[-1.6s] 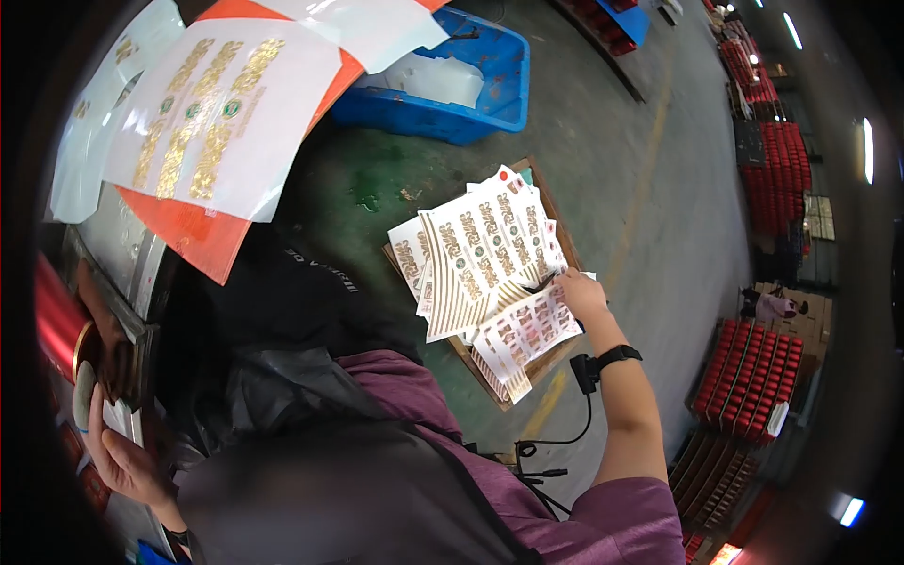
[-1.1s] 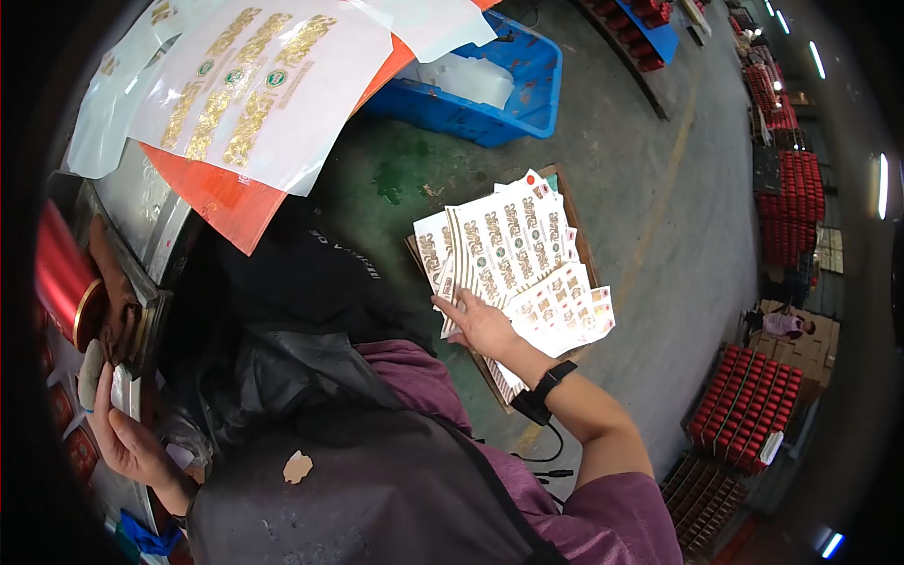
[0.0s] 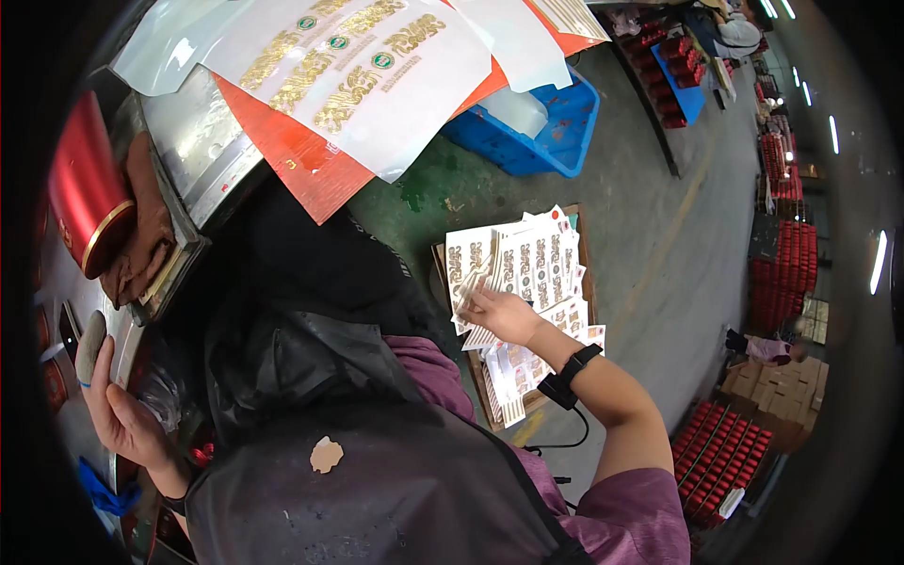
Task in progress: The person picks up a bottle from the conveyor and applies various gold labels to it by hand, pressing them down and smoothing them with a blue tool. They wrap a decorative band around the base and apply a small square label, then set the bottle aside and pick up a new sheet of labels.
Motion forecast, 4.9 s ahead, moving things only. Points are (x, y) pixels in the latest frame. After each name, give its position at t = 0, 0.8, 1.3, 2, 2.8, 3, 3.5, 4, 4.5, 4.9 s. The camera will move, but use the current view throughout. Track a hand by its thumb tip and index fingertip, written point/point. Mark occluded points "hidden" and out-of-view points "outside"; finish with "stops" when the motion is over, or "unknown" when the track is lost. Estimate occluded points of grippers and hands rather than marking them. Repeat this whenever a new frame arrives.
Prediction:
blue squeegee: hidden hidden (716, 351) (722, 209) outside outside outside outside outside outside
strip sheet of square gold labels: hidden (564, 286) (625, 250) (475, 114) outside outside outside outside outside outside
left hand: (104, 380)/(101, 334) (107, 387)/(100, 336) (115, 387)/(110, 324) (85, 347)/(163, 253) unknown
right hand: (479, 322)/(466, 315) (528, 330)/(520, 323) (734, 267)/(734, 255) (733, 105)/(721, 102) outside outside outside outside outside outside

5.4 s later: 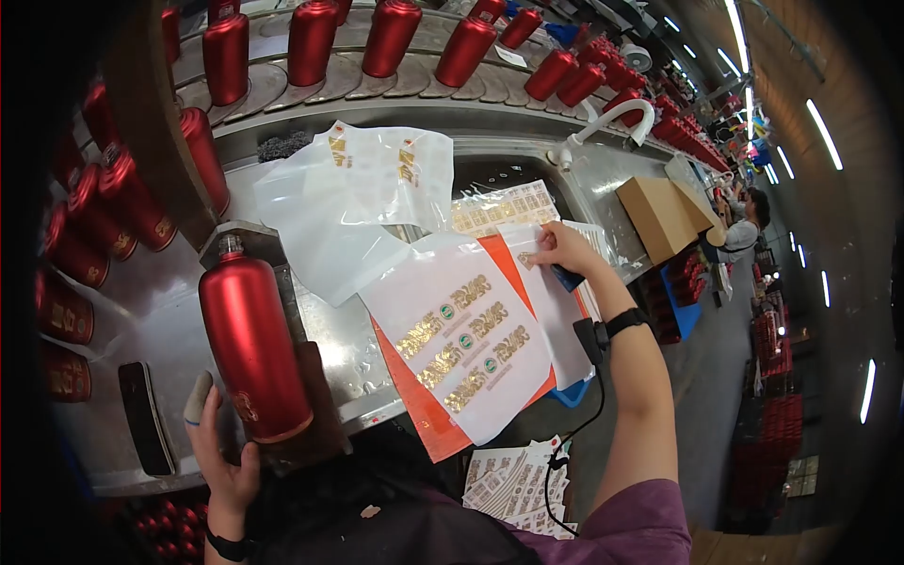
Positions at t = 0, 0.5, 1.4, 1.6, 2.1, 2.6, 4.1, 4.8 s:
red bottle: (253, 343) (253, 343) (253, 343) (253, 343) (253, 343) (253, 343) (242, 342) (228, 342)
blue squeegee: (566, 275) (557, 268) (560, 271) (561, 277) (440, 389) (368, 456) (303, 373) (486, 190)
small square gold label: (528, 258) (515, 243) (512, 243) (514, 252) (353, 363) (260, 409) (228, 336) (455, 175)
left hand: (251, 443)/(211, 390) (253, 441)/(222, 393) (236, 456)/(210, 404) (241, 455)/(215, 407) (273, 449)/(231, 395) (273, 448)/(256, 440) (235, 365)/(210, 295) (225, 364)/(197, 288)
right hand: (531, 263)/(541, 242) (522, 259)/(520, 247) (528, 254)/(526, 247) (527, 257)/(528, 251) (367, 344)/(352, 325) (292, 386)/(288, 373) (239, 322)/(245, 313) (451, 170)/(458, 174)

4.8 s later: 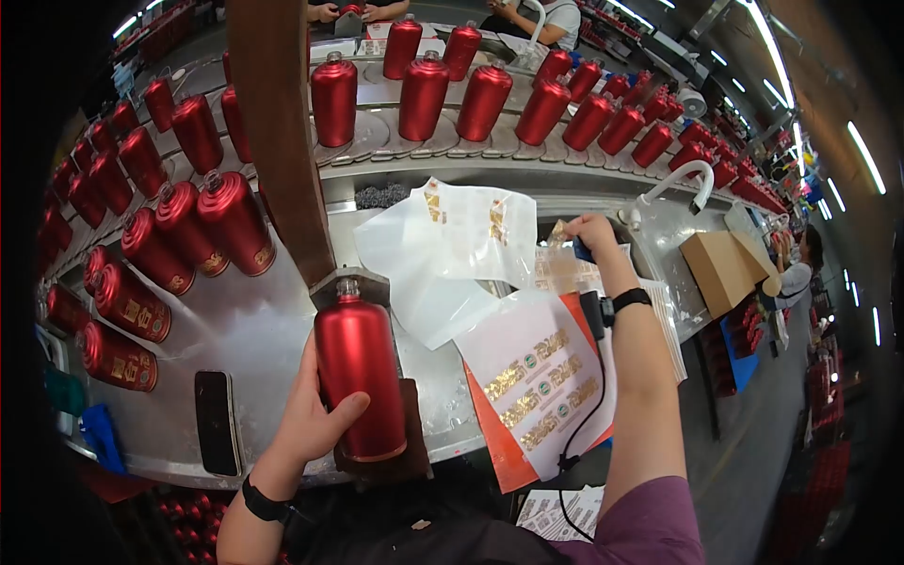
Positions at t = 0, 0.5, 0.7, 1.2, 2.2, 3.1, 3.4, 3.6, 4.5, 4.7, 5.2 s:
red bottle: (360, 376) (343, 376) (343, 374) (331, 371) (323, 368) (318, 366) stops
blue squeegee: (583, 250) (562, 245) (521, 308) (402, 396) (397, 430) (388, 426) (417, 382) (405, 382) (373, 391) (382, 343) (310, 319)
small square gold label: (558, 234) (540, 227) (461, 271) (345, 354) (326, 356) stops
left hand: (363, 397)/(329, 321) (342, 386)/(311, 319) (309, 358)/(314, 319) (301, 352)/(307, 315) (321, 354)/(307, 311) (309, 348)/(302, 309) (305, 352)/(298, 309) (305, 356)/(297, 311) (319, 371)/(292, 312) (324, 378)/(289, 310) (324, 382)/(287, 310)
right hand: (553, 228)/(559, 233) (542, 215)/(548, 213) (473, 258)/(477, 256) (348, 341)/(353, 326) (332, 378)/(353, 323) (324, 369)/(349, 323) (398, 314)/(369, 327) (420, 319)/(380, 349) (322, 354)/(347, 307) (358, 308)/(366, 288) (316, 309)/(313, 287)

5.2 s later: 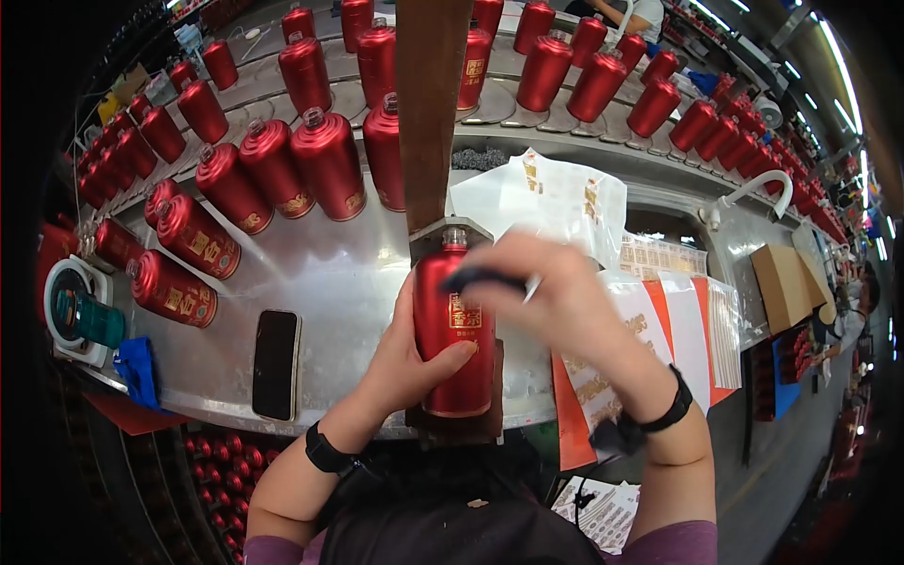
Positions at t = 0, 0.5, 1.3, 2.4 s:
blue squeegee: (480, 280) (484, 354) (428, 390) (513, 255)
left hand: (470, 348)/(425, 265) (466, 433)/(407, 298) (465, 426)/(399, 299) (446, 422)/(396, 289)
right hand: (491, 270)/(488, 245) (495, 366)/(470, 350) (471, 377)/(438, 364) (502, 289)/(490, 266)

